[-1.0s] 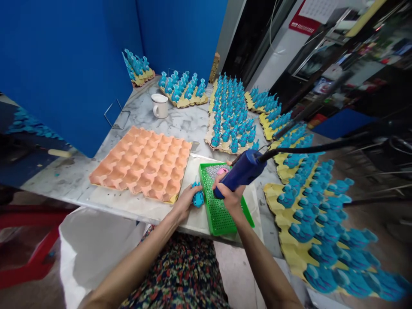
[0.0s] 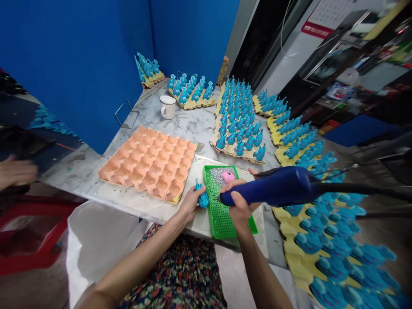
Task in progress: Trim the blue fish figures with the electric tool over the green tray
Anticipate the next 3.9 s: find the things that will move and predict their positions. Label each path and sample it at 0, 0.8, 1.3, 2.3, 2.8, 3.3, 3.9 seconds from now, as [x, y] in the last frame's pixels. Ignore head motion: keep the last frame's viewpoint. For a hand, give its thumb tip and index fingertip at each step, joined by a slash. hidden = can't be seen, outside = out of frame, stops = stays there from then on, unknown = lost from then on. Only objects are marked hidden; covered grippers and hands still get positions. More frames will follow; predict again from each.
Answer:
dark blue corded electric tool: [270, 188] [246, 184] [244, 187] [253, 196] [276, 185] [268, 171] [284, 173]
blue fish figure: [202, 197] [202, 198] [202, 198] [202, 198] [201, 197] [205, 206] [214, 211]
left hand: [208, 186]/[205, 189] [208, 187]/[203, 191] [208, 187]/[204, 191] [208, 186]/[205, 188] [206, 185]/[203, 189] [215, 205]/[216, 197] [223, 216]/[227, 206]
right hand: [231, 191]/[226, 194] [221, 187]/[224, 187] [219, 189]/[223, 187] [215, 200]/[213, 200] [229, 188]/[226, 189] [237, 180]/[236, 179] [248, 184]/[246, 181]

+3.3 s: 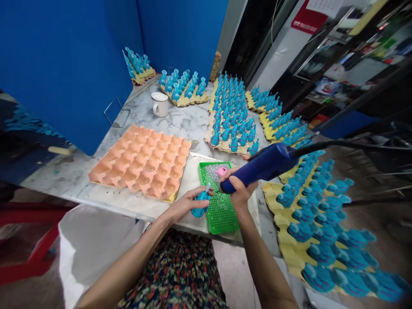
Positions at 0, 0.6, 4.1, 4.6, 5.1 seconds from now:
dark blue corded electric tool: [261, 167] [276, 167] [244, 182] [245, 167] [238, 157]
blue fish figure: [201, 204] [209, 208] hidden hidden hidden
left hand: [210, 202]/[211, 195] [218, 213]/[222, 202] [123, 254]/[127, 238] [188, 179]/[185, 159] [166, 179]/[176, 168]
right hand: [231, 177]/[230, 176] [242, 180]/[240, 177] [219, 188]/[226, 181] [221, 180]/[227, 170] [220, 172]/[242, 153]

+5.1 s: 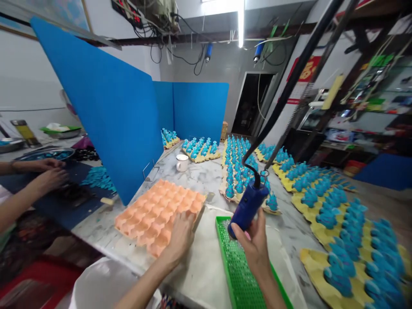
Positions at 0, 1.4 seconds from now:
orange egg tray: [161, 215] [203, 167]
left hand: [185, 232]/[194, 220] [204, 194]/[217, 181]
right hand: [233, 223]/[253, 205] [253, 173]/[241, 177]

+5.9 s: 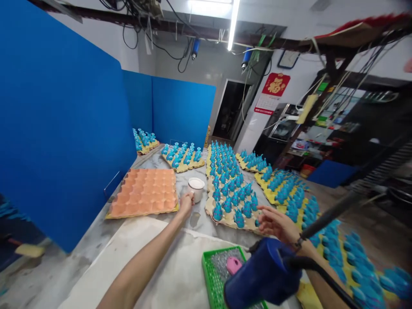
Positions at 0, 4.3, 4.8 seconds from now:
beige egg tray of blue fish: [234, 209] outside outside
right hand: [261, 211]/[257, 208] outside unknown

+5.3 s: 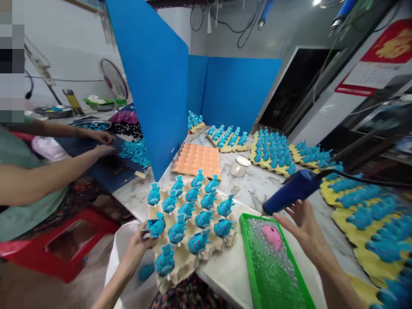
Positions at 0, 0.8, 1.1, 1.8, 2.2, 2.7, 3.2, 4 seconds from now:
dark blue corded electric tool: [291, 192] [294, 222] [301, 227] [294, 220] [307, 220] [307, 209] [307, 225] [307, 236]
beige egg tray of blue fish: [190, 225] [190, 225] [190, 225] [196, 213] [198, 207] [198, 207] [198, 206] [201, 203]
blue fish figure: [165, 261] [165, 261] [165, 261] [162, 218] [161, 210] [161, 210] [163, 209] [165, 207]
blue fish figure: [156, 227] [156, 224] [152, 219] [164, 198] [170, 188] [170, 188] [172, 189] [175, 187]
right hand: [274, 213]/[291, 191] [275, 238]/[271, 214] [275, 234]/[280, 211] [268, 228]/[268, 216] [278, 229]/[287, 211] [280, 221]/[299, 208] [284, 231]/[292, 224] [281, 238]/[297, 215]

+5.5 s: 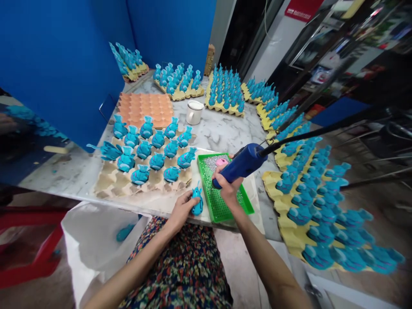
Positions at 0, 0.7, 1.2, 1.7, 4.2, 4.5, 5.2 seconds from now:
dark blue corded electric tool: [239, 166] [259, 164] [247, 167] [235, 169] hidden [256, 186] [252, 192]
left hand: [201, 197]/[200, 199] [203, 197]/[202, 199] [204, 198]/[205, 196] [202, 198]/[198, 204] [207, 192]/[204, 193] [212, 196]/[209, 197] [207, 194]/[204, 196]
right hand: [216, 173]/[223, 168] [223, 174]/[222, 177] unknown

